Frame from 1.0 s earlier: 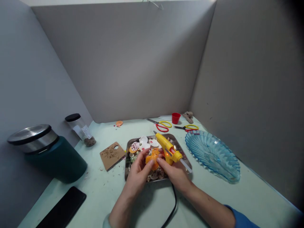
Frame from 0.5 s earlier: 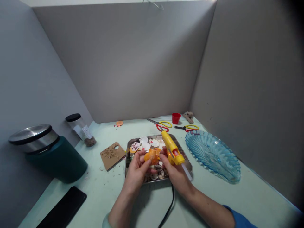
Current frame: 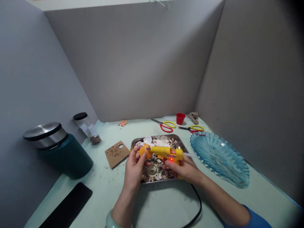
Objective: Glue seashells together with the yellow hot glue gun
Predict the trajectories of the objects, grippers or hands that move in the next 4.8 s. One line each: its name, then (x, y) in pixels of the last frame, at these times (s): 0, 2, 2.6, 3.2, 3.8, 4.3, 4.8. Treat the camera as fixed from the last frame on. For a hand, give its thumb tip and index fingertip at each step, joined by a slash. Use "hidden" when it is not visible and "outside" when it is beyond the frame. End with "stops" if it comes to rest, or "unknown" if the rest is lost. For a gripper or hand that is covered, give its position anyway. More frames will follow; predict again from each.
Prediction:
yellow hot glue gun: (167, 153) (166, 155) (167, 155) (168, 155) (168, 154) (172, 149) (167, 155)
right hand: (164, 161)/(162, 163) (164, 164)/(162, 164) (163, 163)/(163, 167) (163, 164)/(165, 168) (163, 163)/(166, 168) (164, 159)/(164, 159) (163, 165)/(163, 169)

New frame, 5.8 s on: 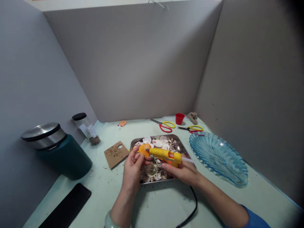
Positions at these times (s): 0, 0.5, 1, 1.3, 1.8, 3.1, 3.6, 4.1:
right hand: (162, 165)/(162, 169) (162, 164)/(158, 163) (161, 165)/(159, 164) (160, 165)/(158, 163) (161, 166)/(157, 160) (162, 164)/(160, 162) (162, 166)/(159, 165) (162, 163)/(163, 165)

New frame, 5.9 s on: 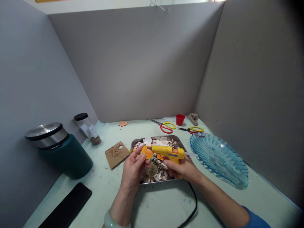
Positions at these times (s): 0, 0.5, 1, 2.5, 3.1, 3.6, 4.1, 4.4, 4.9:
right hand: (162, 162)/(167, 167) (163, 163)/(168, 168) (163, 162)/(167, 168) (161, 164)/(161, 165) (161, 164)/(158, 161) (161, 164)/(158, 160) (161, 164)/(157, 158) (162, 164)/(157, 157) (163, 160)/(160, 157)

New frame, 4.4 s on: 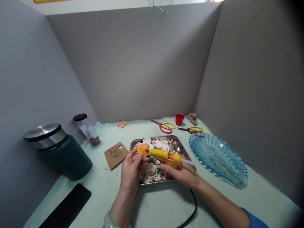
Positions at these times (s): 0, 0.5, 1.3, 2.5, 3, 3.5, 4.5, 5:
yellow hot glue gun: (166, 156) (168, 152) (159, 151) hidden (168, 146) stops
orange seashell cluster: (143, 150) (144, 150) (139, 150) (151, 154) stops
left hand: (145, 153)/(138, 149) (146, 153)/(139, 149) (140, 152)/(136, 148) (153, 157)/(147, 154) stops

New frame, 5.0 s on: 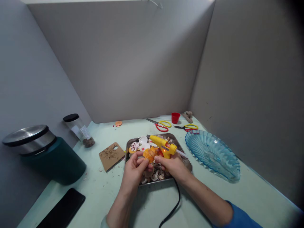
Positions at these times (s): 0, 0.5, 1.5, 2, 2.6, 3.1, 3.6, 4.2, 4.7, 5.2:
yellow hot glue gun: (163, 144) (165, 143) (164, 145) (167, 144) (167, 143) (171, 141) (167, 143) stops
orange seashell cluster: (149, 155) (150, 155) (149, 161) (151, 159) (151, 156) (151, 152) (150, 156) (150, 157) (150, 156) (151, 161)
left hand: (151, 158)/(144, 156) (151, 158)/(146, 157) (155, 159)/(151, 157) (157, 164)/(151, 155) (154, 163)/(146, 158) (151, 155)/(151, 154) (151, 156)/(152, 166) (150, 156)/(150, 167) (152, 158)/(152, 159) (156, 165)/(153, 153)
right hand: (154, 157)/(156, 153) (156, 151)/(157, 152) (154, 157)/(156, 153) (156, 153)/(157, 152) (157, 153)/(159, 152) (160, 148)/(162, 146) (157, 153)/(159, 150) stops

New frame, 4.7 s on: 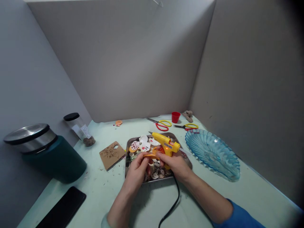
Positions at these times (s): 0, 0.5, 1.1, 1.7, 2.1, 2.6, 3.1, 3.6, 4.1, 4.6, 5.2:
left hand: (152, 157)/(152, 158) (157, 164)/(154, 152) (155, 160)/(149, 152) (154, 162)/(149, 149) (153, 163)/(148, 147) (153, 158)/(148, 149) (151, 156)/(147, 150) (151, 156)/(147, 150) (152, 156)/(148, 150) (154, 161)/(147, 149) (154, 158)/(149, 157)

